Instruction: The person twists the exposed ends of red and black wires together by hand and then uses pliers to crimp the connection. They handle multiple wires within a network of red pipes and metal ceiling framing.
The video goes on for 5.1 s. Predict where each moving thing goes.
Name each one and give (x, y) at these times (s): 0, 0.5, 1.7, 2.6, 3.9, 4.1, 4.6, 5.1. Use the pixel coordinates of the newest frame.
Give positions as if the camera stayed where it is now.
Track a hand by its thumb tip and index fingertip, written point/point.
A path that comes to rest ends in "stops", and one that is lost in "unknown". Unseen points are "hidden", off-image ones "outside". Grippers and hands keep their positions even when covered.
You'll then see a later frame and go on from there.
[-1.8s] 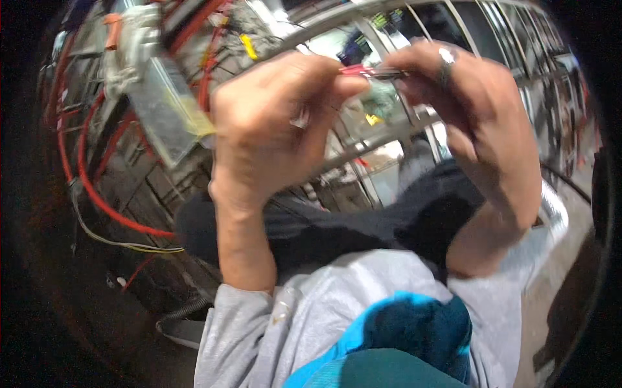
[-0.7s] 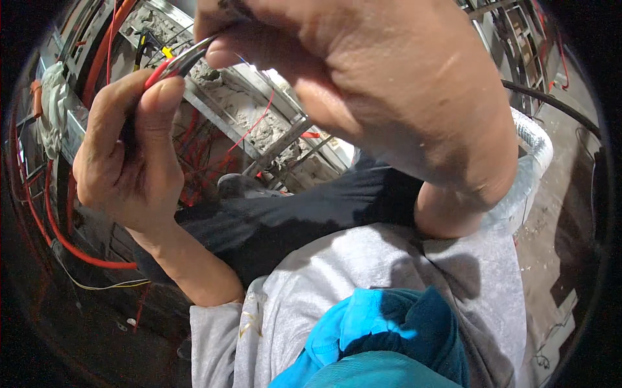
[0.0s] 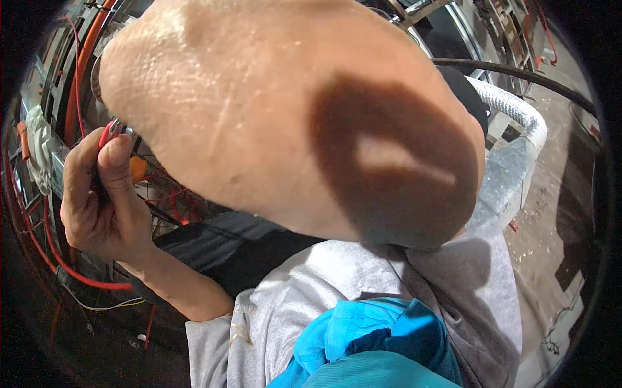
thin red wire: (106, 135) hidden hidden hidden (188, 110) (164, 122) (157, 124) (259, 131)
thin black wire: hidden hidden hidden hidden (190, 117) (170, 132) (171, 134) (260, 136)
left hand: (109, 152)/(88, 134) (90, 181)/(81, 138) (107, 145)/(100, 126) (81, 175)/(80, 162) (162, 152)/(159, 151) (137, 184)/(137, 175) (122, 186)/(128, 150) (217, 155)/(229, 136)
right hand: (235, 90)/(227, 75) (266, 77)/(254, 60) (298, 62)/(283, 44) (298, 74)/(275, 55) (282, 88)/(259, 78) (269, 92)/(225, 78) (273, 92)/(232, 75) (303, 106)/(284, 99)

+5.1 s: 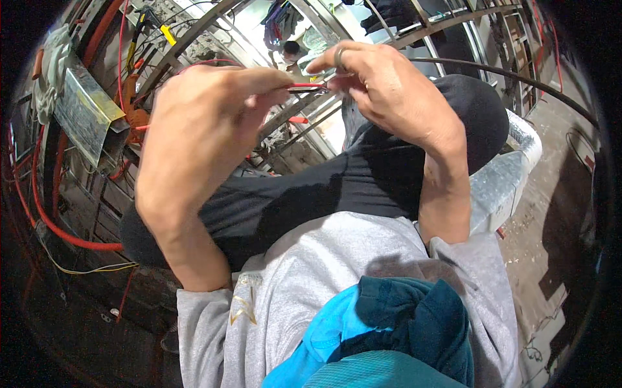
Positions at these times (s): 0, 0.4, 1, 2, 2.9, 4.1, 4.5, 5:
thin red wire: (305, 85) (214, 141) (300, 110) (314, 93) (288, 78) (204, 133) (233, 126) (237, 101)
thin black wire: (305, 90) (303, 96) (299, 103) (313, 90) (288, 78) hidden (254, 171) (248, 152)
left hand: (265, 97)/(280, 81) (311, 148)/(305, 145) (262, 122)/(247, 124) (299, 99)/(291, 94) (267, 88)/(254, 85) (283, 134)/(282, 137) (320, 148)/(317, 143) (311, 133)/(312, 120)
right hand: (344, 74)/(328, 65) (335, 122)/(325, 129) (338, 107)/(341, 107) (336, 95)/(334, 92) (312, 84)/(317, 85) (265, 91)/(268, 94) (249, 149)/(254, 151) (264, 131)/(272, 127)

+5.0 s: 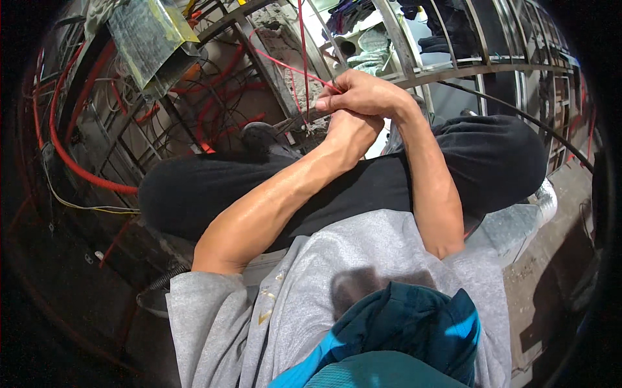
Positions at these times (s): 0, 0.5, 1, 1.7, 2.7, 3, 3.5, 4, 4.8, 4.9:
thin red wire: (301, 73) (273, 57) (276, 53) (294, 53) (303, 25) (287, 22) (302, 14) outside outside outside
thin black wire: (296, 126) (305, 74) (306, 82) (281, 88) (273, 71) (239, 68) (283, 79) (195, 138) (188, 69) (207, 53)
left hand: (363, 127)/(367, 116) (300, 94)/(279, 96) (306, 102)/(299, 97) (317, 161)/(310, 144) (209, 144)/(206, 140) (178, 132)/(180, 126) (210, 157)/(209, 146) (177, 161)/(178, 155) (173, 147)/(171, 133) (193, 124)/(192, 110)
right hand: (323, 110)/(330, 109) (324, 84)/(340, 82) (304, 92)/(308, 83) (303, 83)/(316, 84) (317, 69)/(329, 83) (317, 67)/(327, 78) (321, 71)/(323, 68) (322, 59)/(324, 56) (322, 24)/(318, 21) (338, 11)/(330, 5)

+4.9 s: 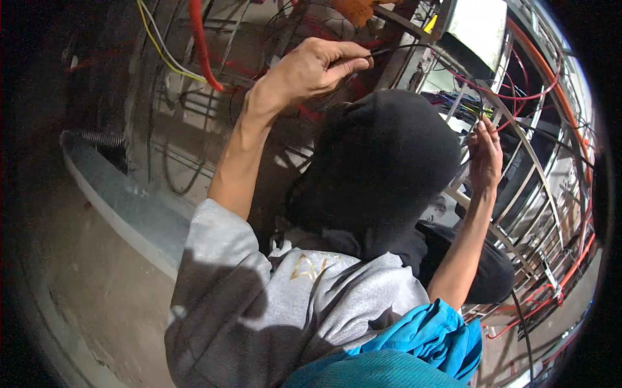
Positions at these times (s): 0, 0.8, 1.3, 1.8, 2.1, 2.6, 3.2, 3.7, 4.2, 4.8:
thin red wire: (525, 98) (501, 81) (534, 124) (537, 140) (537, 140) (522, 88) (508, 71) (509, 78) (539, 112) (492, 24)
thin black wire: (413, 46) (444, 69) (369, 109) (322, 132) (300, 134) (271, 173) (471, 206) (525, 109) (516, 100) (509, 112)
left hand: (361, 68)/(367, 58) (380, 71)/(387, 58) (282, 137)/(281, 139) (295, 126)/(299, 123) (292, 134)/(297, 129) (256, 185)/(258, 190) (247, 110)/(246, 114) (428, 187)/(421, 163) (480, 66)/(481, 76) (510, 104)/(498, 58)
right hand: (483, 126)/(480, 115) (479, 107)/(472, 96) (511, 131)/(508, 125) (517, 157)/(515, 147) (516, 146)/(516, 143) (505, 123)/(502, 117) (524, 120)/(518, 120) (524, 133)/(518, 145) (520, 128)/(517, 152) (510, 144)/(501, 146)

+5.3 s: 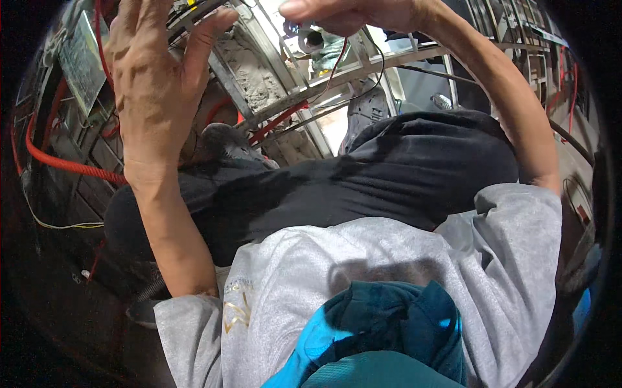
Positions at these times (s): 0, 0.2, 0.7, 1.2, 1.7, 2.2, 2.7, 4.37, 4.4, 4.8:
thin red wire: (100, 39) (314, 4) outside outside (162, 43) (113, 42) (302, 85) (240, 70) (248, 70) (166, 113)
thin black wire: (194, 15) (247, 11) (246, 29) outside (168, 46) (183, 139) (313, 223) (234, 74) (242, 74) (210, 150)
left hand: (193, 11)/outside (215, 29)/outside (233, 14)/outside (213, 24)/(192, 28) (142, 103)/(148, 118) (47, 238)/(60, 215) (276, 91)/(270, 93) (205, 82)/(200, 77) (219, 81)/(213, 76) (263, 86)/(262, 81)
right hand: (286, 11)/(331, 20) (278, 39)/(341, 43) (319, 80)/(384, 78) outside/(349, 18) outside (282, 5)/(333, 29) (352, 96)/(292, 74) (248, 88)/(259, 95) (257, 93)/(268, 96) (282, 90)/(275, 91)

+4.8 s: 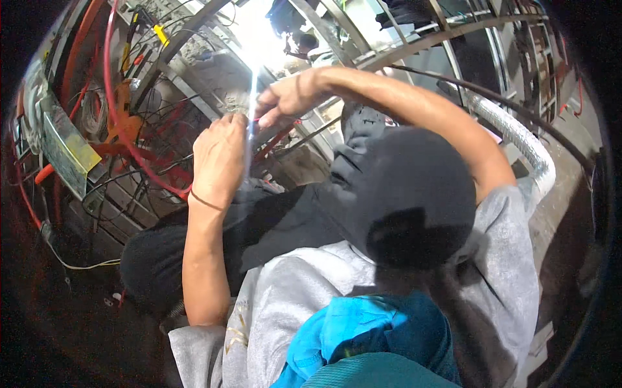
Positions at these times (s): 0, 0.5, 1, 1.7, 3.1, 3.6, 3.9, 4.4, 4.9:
thin red wire: (155, 177) (250, 121) (230, 129) (266, 134) (260, 83) (266, 69) (251, 80) (257, 68) (267, 76)
thin black wire: (204, 202) (250, 135) (236, 135) (264, 132) (225, 127) (233, 132) (244, 149) (230, 187) (168, 224)
red corrugated conduit: (45, 174) (45, 174) (45, 174) (45, 174) (45, 174) (45, 174) (156, 105) (141, 170) (141, 170)
left hand: (240, 130)/(239, 124) (203, 173)/(199, 169) (199, 170)/(194, 160) (242, 154)/(241, 149) (173, 150)/(175, 142) (156, 131)/(168, 131) (177, 112)/(183, 110) (139, 258)/(148, 252) (108, 357)/(92, 321)
right hand: (260, 129)/(257, 126) (310, 113)/(308, 119) (279, 126)/(258, 116) (286, 142)/(282, 139) (284, 112)/(281, 118) (301, 114)/(298, 118) (299, 129)/(296, 132) (285, 98)/(282, 103) (284, 100)/(280, 102)

